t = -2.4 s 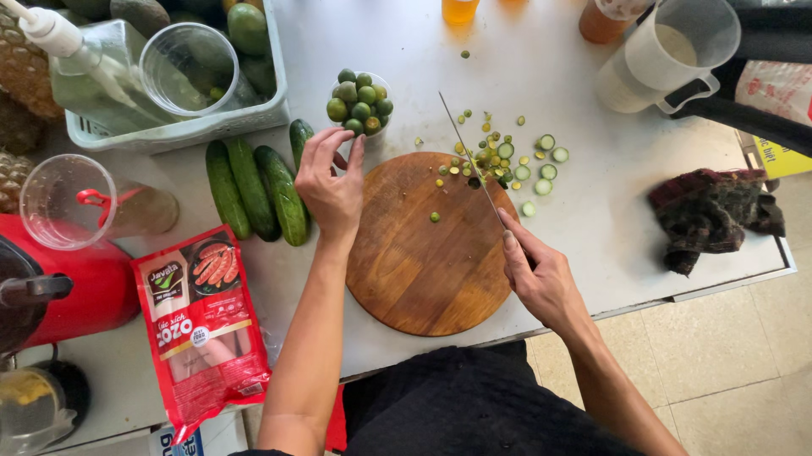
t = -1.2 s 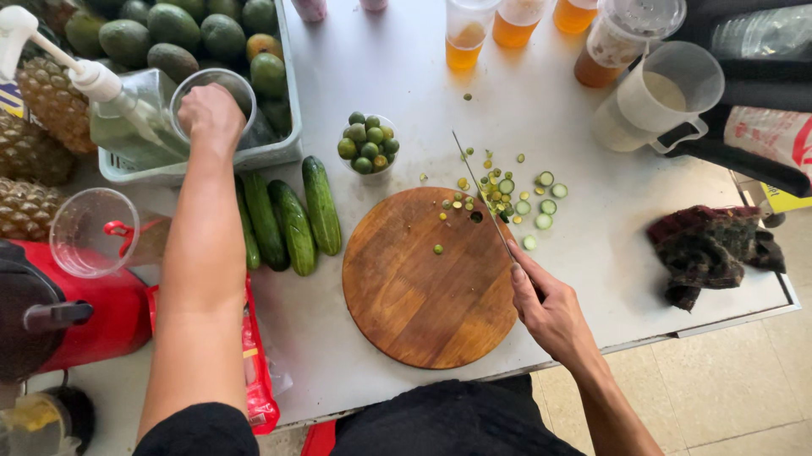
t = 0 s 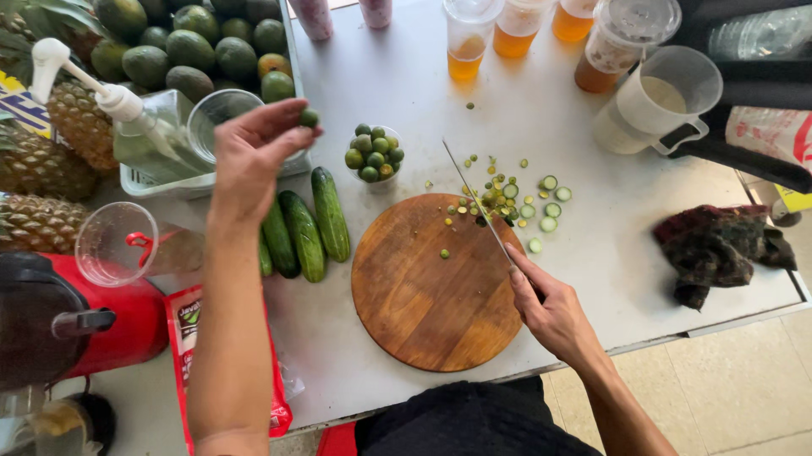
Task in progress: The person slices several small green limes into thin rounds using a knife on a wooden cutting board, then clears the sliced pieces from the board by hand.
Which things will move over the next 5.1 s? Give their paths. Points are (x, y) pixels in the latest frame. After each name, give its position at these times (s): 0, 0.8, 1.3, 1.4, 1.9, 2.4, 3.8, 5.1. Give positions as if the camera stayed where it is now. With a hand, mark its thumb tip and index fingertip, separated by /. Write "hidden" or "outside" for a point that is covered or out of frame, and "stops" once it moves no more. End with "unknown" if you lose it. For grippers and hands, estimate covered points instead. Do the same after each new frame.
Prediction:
cleaver with wooden handle: (483, 213) (482, 222) (481, 211) (484, 219) (486, 206) (474, 218) (475, 238) (475, 238)
plastic cup heaped with small limes: (374, 155) (374, 155) (374, 155) (374, 155) (374, 155) (374, 155) (374, 155) (319, 93)
small green lime: (308, 118) hidden hidden hidden (444, 188) (360, 138) hidden hidden
left hand: (305, 135)/(303, 107) (442, 185)/(447, 176) (452, 187)/(459, 175) (451, 183)/(456, 172) (432, 194)/(436, 175) (369, 143)/(360, 126) (324, 196)/(312, 178) (323, 237)/(322, 223)
right hand: (512, 275)/(508, 245) (513, 284)/(514, 242) (516, 275)/(515, 238) (519, 284)/(517, 244) (502, 262)/(519, 228) (492, 273)/(505, 224) (405, 212)/(433, 129) (316, 125)/(299, 22)

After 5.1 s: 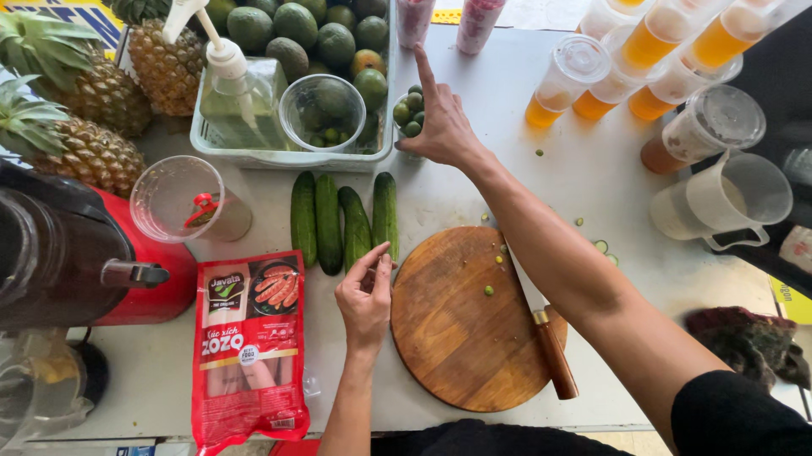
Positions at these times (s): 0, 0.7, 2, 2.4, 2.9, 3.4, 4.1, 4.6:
cleaver with wooden handle: (530, 294) (529, 278) (637, 275) (623, 283) (631, 287) (631, 287) (552, 307) (446, 365)
round wooden cutting board: (478, 319) (478, 319) (478, 319) (478, 319) (478, 322) (394, 380) (398, 382) (411, 392)
plastic cup heaped with small limes: (414, 117) (408, 142) stops
pile of lime and cucumber trimmings: (596, 247) (596, 247) (575, 261) (573, 275) stops
left hand: (387, 259)/(387, 244) (505, 285)/(495, 255) (581, 260)/(538, 227) (409, 316)/(374, 318) (430, 338)/(425, 327) (325, 422)/(321, 398) (341, 447)/(317, 434) (387, 451)/(352, 435)
right hand: (401, 145)/(423, 48) (530, 357)/(553, 307) (662, 363)/(714, 317) (646, 361)/(681, 319) (612, 357)/(632, 327) (522, 363)/(537, 327) (555, 376)/(568, 356) (440, 441)/(459, 382)

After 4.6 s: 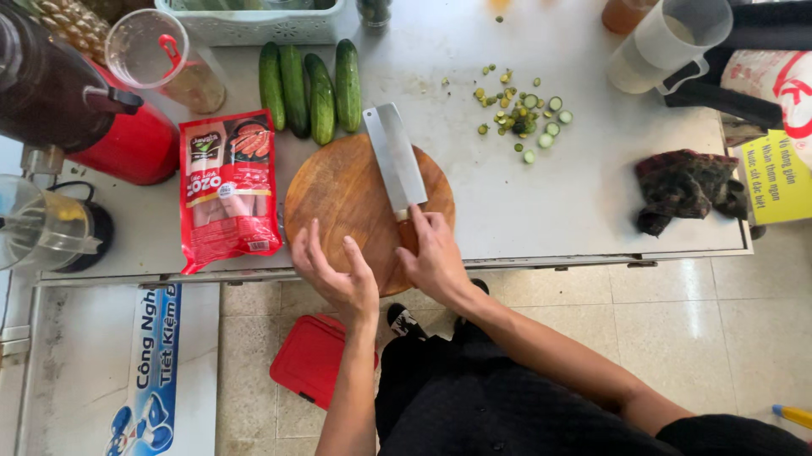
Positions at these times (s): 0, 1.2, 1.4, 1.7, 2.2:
pile of lime and cucumber trimmings: (521, 117) (550, 142) (549, 119) (525, 119) (546, 178)
left hand: (345, 237)/(313, 219) (541, 136)/(538, 107) (518, 115)/(504, 91) (507, 97)/(487, 81) (524, 158)/(524, 137)
right hand: (398, 250)/(415, 202) (529, 52)/(532, 28) (512, 40)/(506, 20) (522, 111)/(504, 88) (563, 152)/(558, 128)

